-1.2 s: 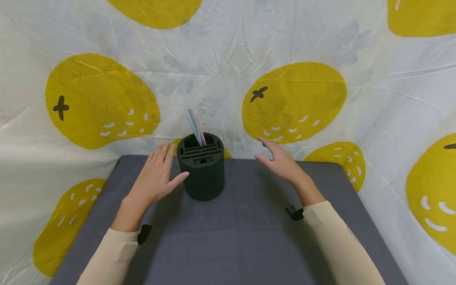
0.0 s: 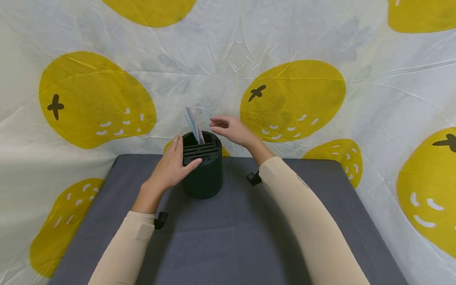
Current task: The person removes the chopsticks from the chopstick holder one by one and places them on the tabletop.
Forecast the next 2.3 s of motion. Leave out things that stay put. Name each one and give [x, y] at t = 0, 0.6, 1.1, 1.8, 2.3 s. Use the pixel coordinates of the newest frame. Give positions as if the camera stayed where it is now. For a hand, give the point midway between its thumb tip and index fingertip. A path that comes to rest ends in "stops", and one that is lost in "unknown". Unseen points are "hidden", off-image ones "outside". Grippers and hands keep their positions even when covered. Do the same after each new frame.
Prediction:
pink chopstick: [199, 130] [199, 130] [199, 131] [201, 127] [210, 116]
right hand: [215, 124] [203, 127] [201, 130] [204, 123] [213, 108]

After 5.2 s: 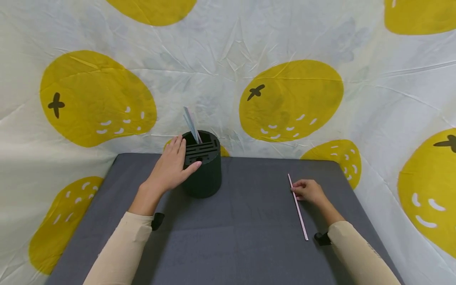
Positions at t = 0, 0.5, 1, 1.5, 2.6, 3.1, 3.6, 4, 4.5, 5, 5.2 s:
pale green chopstick: hidden hidden hidden hidden hidden hidden [196, 129] [196, 130] [196, 129] [204, 116] [207, 108]
right hand: [297, 190] [296, 191] [296, 184] [278, 159] [216, 126] [201, 127] [199, 130] [200, 131] [200, 127] [208, 110] [212, 98]

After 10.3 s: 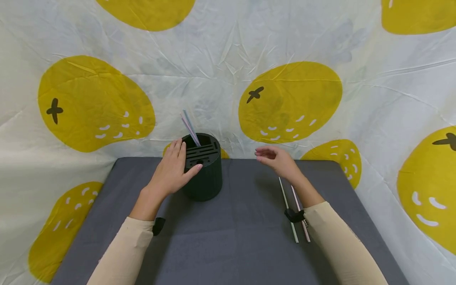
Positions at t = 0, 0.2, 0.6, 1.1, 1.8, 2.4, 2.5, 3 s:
light blue chopstick: [192, 127] [192, 127] [192, 127] [192, 127] [192, 128] [198, 121] [199, 118] [216, 99]
right hand: [261, 155] [246, 144] [220, 132] [200, 125] [196, 128] [200, 118] [202, 115] [221, 92]

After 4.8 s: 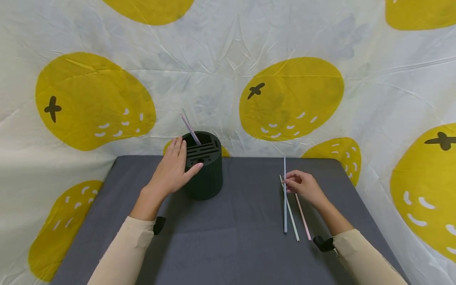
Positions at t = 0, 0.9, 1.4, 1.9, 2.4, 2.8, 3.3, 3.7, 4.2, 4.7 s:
light blue chopstick: [285, 195] [282, 204] stops
right hand: [290, 181] [282, 193] [281, 195] [281, 193] [282, 181] [271, 160] [242, 137] [215, 127] [198, 124] [194, 128]

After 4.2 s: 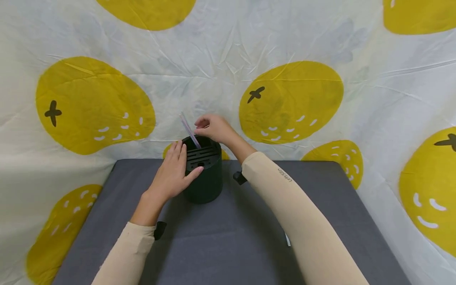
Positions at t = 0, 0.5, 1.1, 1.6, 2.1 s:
pink chopstick: [191, 130] [191, 131] [192, 131] [198, 122] [216, 104]
right hand: [198, 128] [193, 132] [194, 131] [200, 120] [221, 95]

